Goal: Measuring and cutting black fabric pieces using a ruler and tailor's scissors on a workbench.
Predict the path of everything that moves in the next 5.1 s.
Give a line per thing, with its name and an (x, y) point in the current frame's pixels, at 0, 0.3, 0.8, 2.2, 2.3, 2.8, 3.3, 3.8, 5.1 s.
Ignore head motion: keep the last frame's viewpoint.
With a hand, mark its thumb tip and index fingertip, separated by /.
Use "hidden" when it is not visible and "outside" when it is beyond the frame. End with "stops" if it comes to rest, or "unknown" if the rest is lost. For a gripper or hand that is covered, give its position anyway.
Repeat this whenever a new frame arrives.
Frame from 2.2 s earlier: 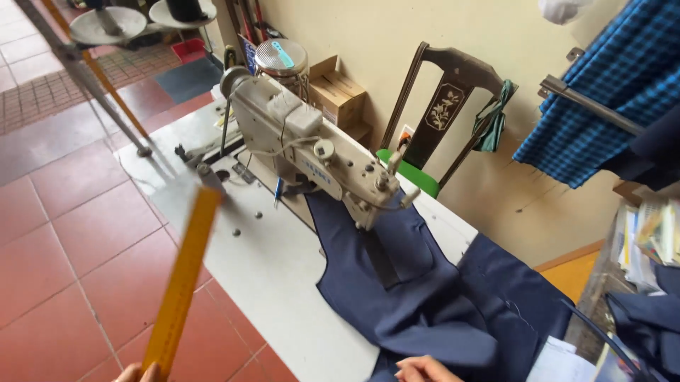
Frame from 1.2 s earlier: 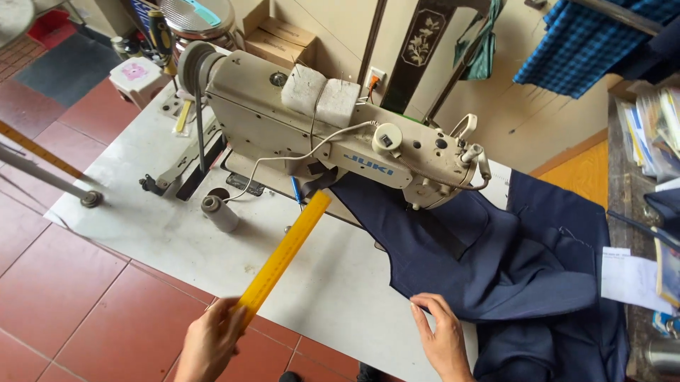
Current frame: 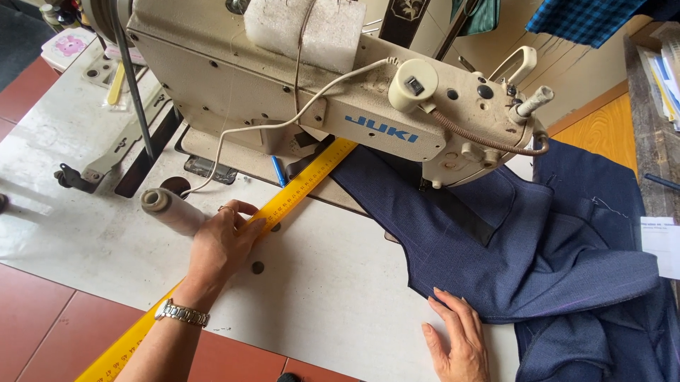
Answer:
yellow ruler: (223, 255) (226, 253) (229, 249) (277, 258) (281, 257) (419, 276) (473, 252) (463, 250) (319, 264)
left hand: (263, 219)/(254, 216) (264, 218)/(255, 216) (266, 217)/(255, 218) (285, 246)/(280, 245) (289, 248)/(284, 247) (410, 267)/(406, 273) (402, 285)/(390, 291) (397, 290)/(386, 298) (312, 273)/(299, 298)
right hand: (427, 327)/(431, 301) (427, 325)/(431, 300) (427, 324)/(430, 299) (428, 324)/(432, 299) (428, 324)/(432, 299) (459, 361)/(466, 300) (499, 288)/(494, 252) (483, 289)/(479, 254) (459, 306)/(463, 278)

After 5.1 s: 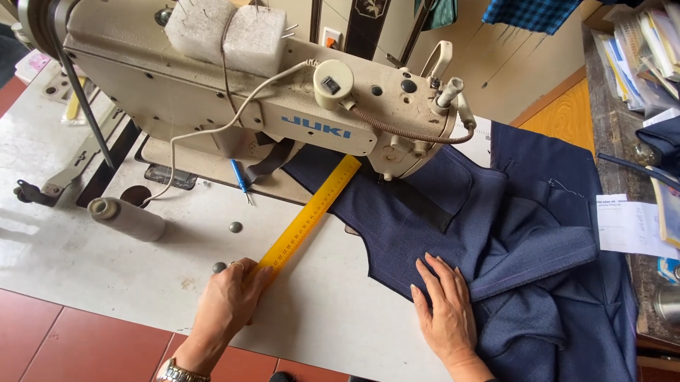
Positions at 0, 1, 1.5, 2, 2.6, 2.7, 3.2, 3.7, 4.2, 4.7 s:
left hand: (269, 266)/(258, 291) (266, 266)/(261, 272) stops

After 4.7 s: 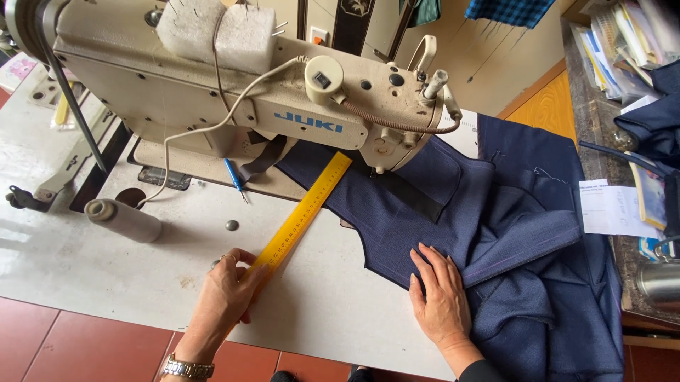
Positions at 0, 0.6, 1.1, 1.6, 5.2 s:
left hand: (265, 263)/(259, 270) (264, 262)/(257, 270) (265, 262)/(259, 269) (264, 262)/(259, 269) outside

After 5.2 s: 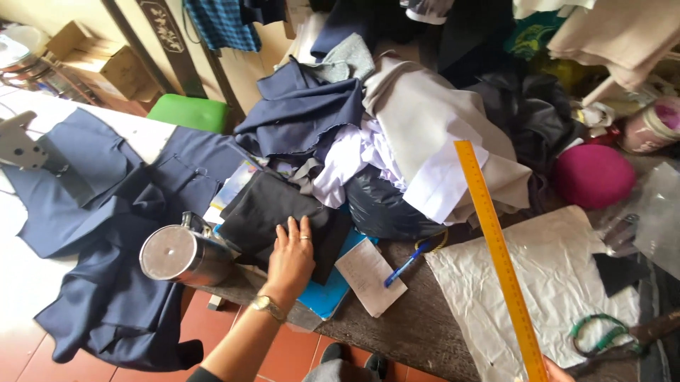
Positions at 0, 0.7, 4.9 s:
left hand: (308, 258)/(303, 222) (274, 260)/(301, 237) unknown

